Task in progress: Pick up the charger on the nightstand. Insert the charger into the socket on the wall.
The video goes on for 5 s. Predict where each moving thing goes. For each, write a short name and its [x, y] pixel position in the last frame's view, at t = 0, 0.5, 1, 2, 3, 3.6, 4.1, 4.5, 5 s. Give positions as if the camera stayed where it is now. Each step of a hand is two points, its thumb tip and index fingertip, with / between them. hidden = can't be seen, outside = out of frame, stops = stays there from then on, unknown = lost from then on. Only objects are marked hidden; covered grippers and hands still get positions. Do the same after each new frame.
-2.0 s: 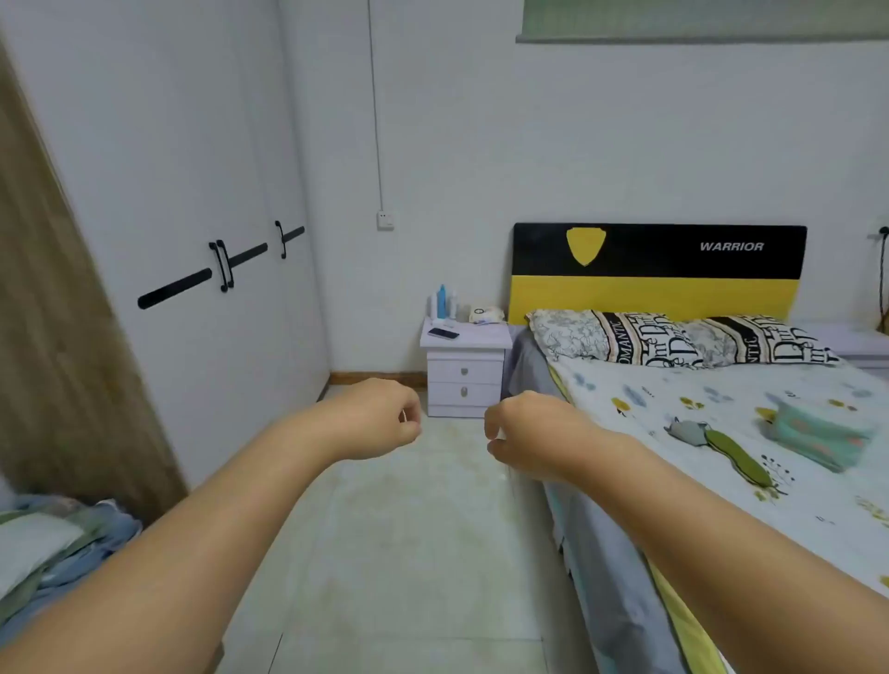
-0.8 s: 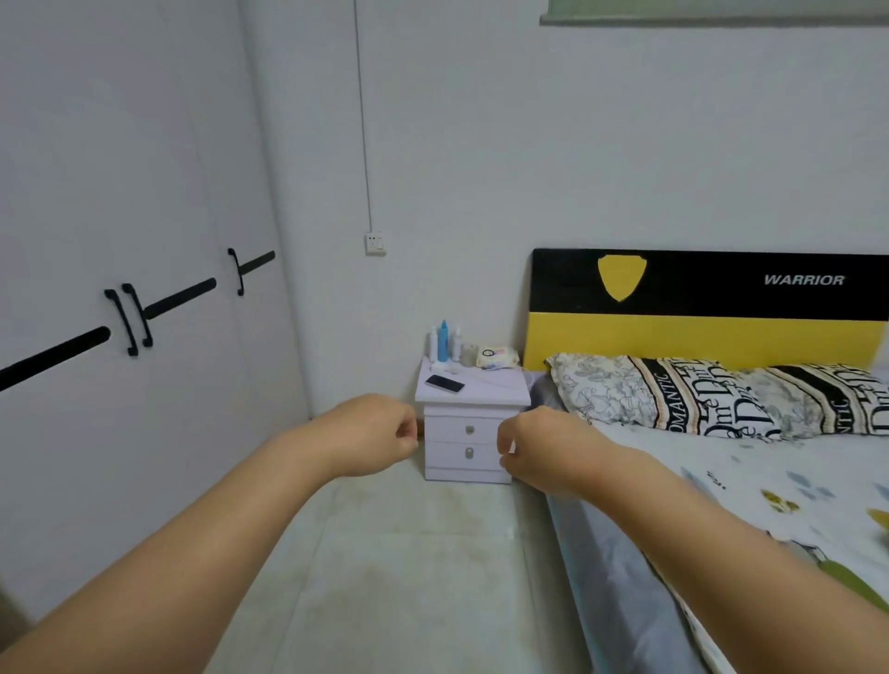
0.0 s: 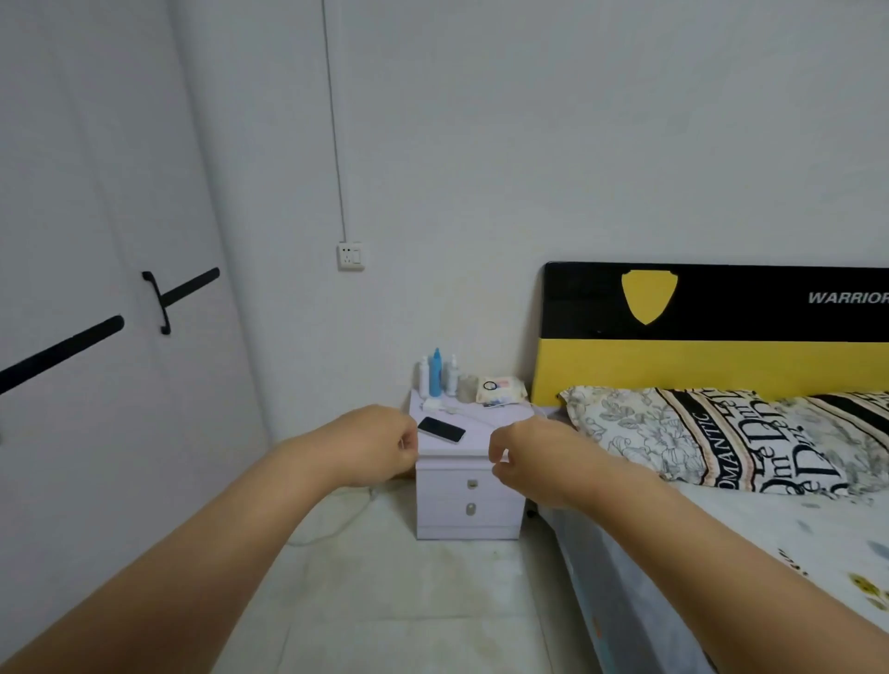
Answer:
white charger plug: [432, 404] [432, 404] [432, 404] [432, 404] [432, 404] [429, 408] [426, 376] [412, 320] [380, 277]
white charging cable: hidden hidden [473, 382] [473, 382] [473, 382] [473, 382] [480, 367] [426, 318] [396, 260]
left hand: [415, 446]/[413, 451] [442, 362]/[440, 371] [417, 342]/[415, 348] [423, 325]/[423, 327] [414, 377]/[415, 381] [413, 405]/[413, 409] [413, 385]/[414, 387] [409, 349]/[410, 351] [380, 322]/[381, 326]
right hand: [496, 453]/[494, 453] [496, 368]/[496, 374] [466, 349]/[467, 355] [454, 324]/[452, 329] [437, 379]/[436, 382] [429, 408]/[433, 401] [420, 377]/[429, 375] [408, 318]/[412, 325] [377, 275]/[377, 285]

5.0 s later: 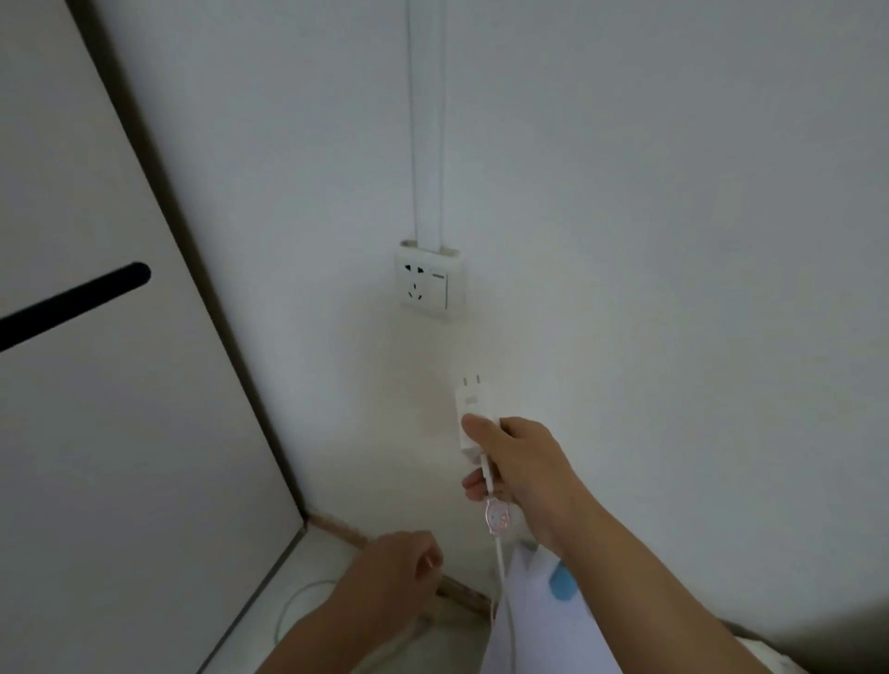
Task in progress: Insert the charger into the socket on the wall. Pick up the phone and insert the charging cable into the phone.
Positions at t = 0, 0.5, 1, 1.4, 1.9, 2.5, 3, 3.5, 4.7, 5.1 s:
white charger plug: [474, 416] [407, 303] [408, 288] [408, 283] [408, 283] [405, 288] [405, 288] [405, 288] hidden hidden
white charging cable: [507, 611] [261, 385] [267, 373] [271, 363] [287, 360] [270, 421] [327, 450] [365, 528] [328, 661] [370, 660]
left hand: [440, 554]/[444, 551] [374, 440]/[382, 445] [366, 376]/[359, 395] [374, 347]/[351, 373] [384, 347]/[364, 374] [361, 407]/[353, 418] [360, 492]/[351, 498] [378, 601]/[383, 610] [279, 631]/[289, 619] [330, 637]/outside
right hand: [462, 418]/[460, 436] [397, 301]/[387, 332] [396, 278]/[387, 309] [403, 270]/[387, 297] [403, 268]/[383, 293] [399, 366]/[389, 380] [391, 545]/[377, 549] outside [454, 631]/[451, 634] outside

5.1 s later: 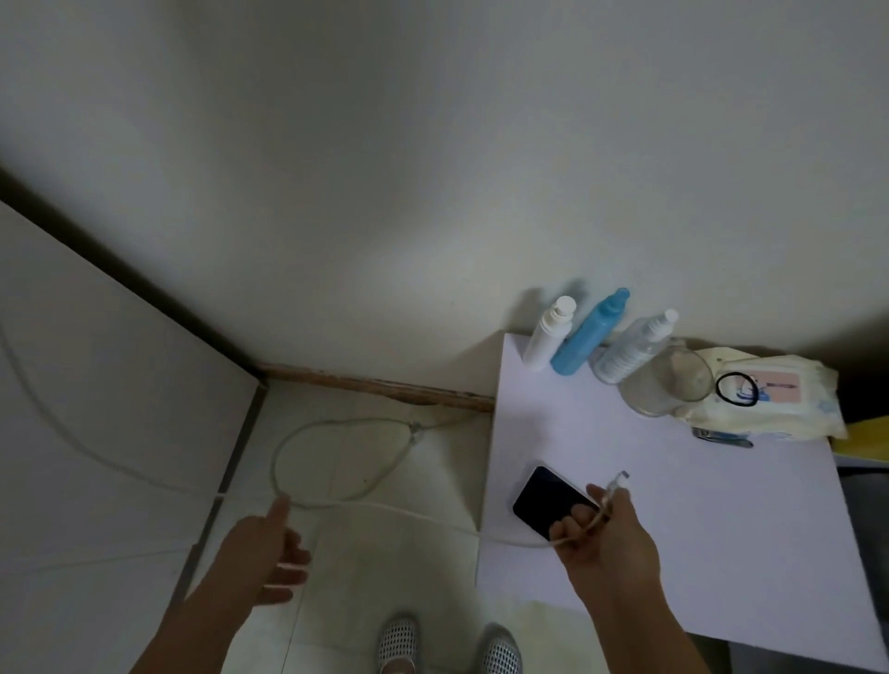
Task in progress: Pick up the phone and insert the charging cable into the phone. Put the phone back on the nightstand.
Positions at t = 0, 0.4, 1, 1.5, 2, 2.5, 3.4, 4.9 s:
white charging cable: [354, 504] [503, 585] [518, 589] [505, 582] [506, 561] [509, 571] [500, 616] [522, 650]
black smartphone: [563, 511] [563, 511] [568, 523] [533, 484] [521, 465] [522, 475] [568, 516] [589, 495]
left hand: [291, 498]/[308, 546] [537, 462]/[528, 474] [545, 527]/[539, 479] [496, 441]/[513, 450] [476, 416]/[495, 427] [482, 418]/[496, 432] [549, 433]/[562, 443] [550, 454]/[565, 447]
right hand: [610, 482]/[588, 492] [623, 525]/[597, 526] [631, 522]/[610, 535] [624, 506]/[617, 520] [615, 487]/[604, 500] [603, 495]/[602, 517] [602, 479]/[574, 495] [617, 495]/[612, 481]

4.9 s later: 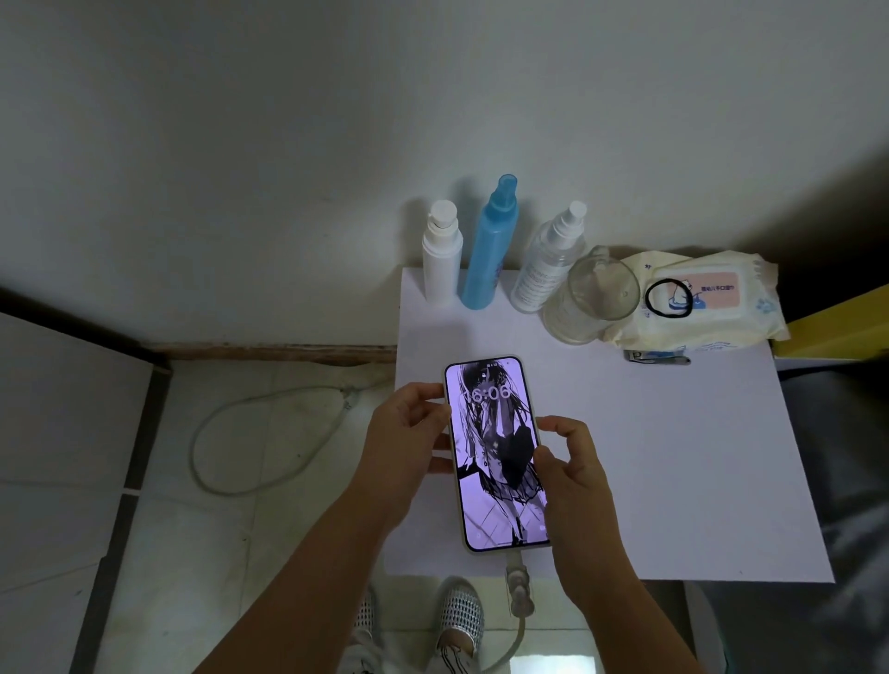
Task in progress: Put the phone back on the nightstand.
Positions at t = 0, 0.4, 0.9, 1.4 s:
white charging cable: [410, 666] [422, 666] [424, 629] [452, 624]
left hand: [449, 408]/[463, 397] [452, 409]/[466, 398] [447, 408]/[457, 399] [441, 403]/[443, 403]

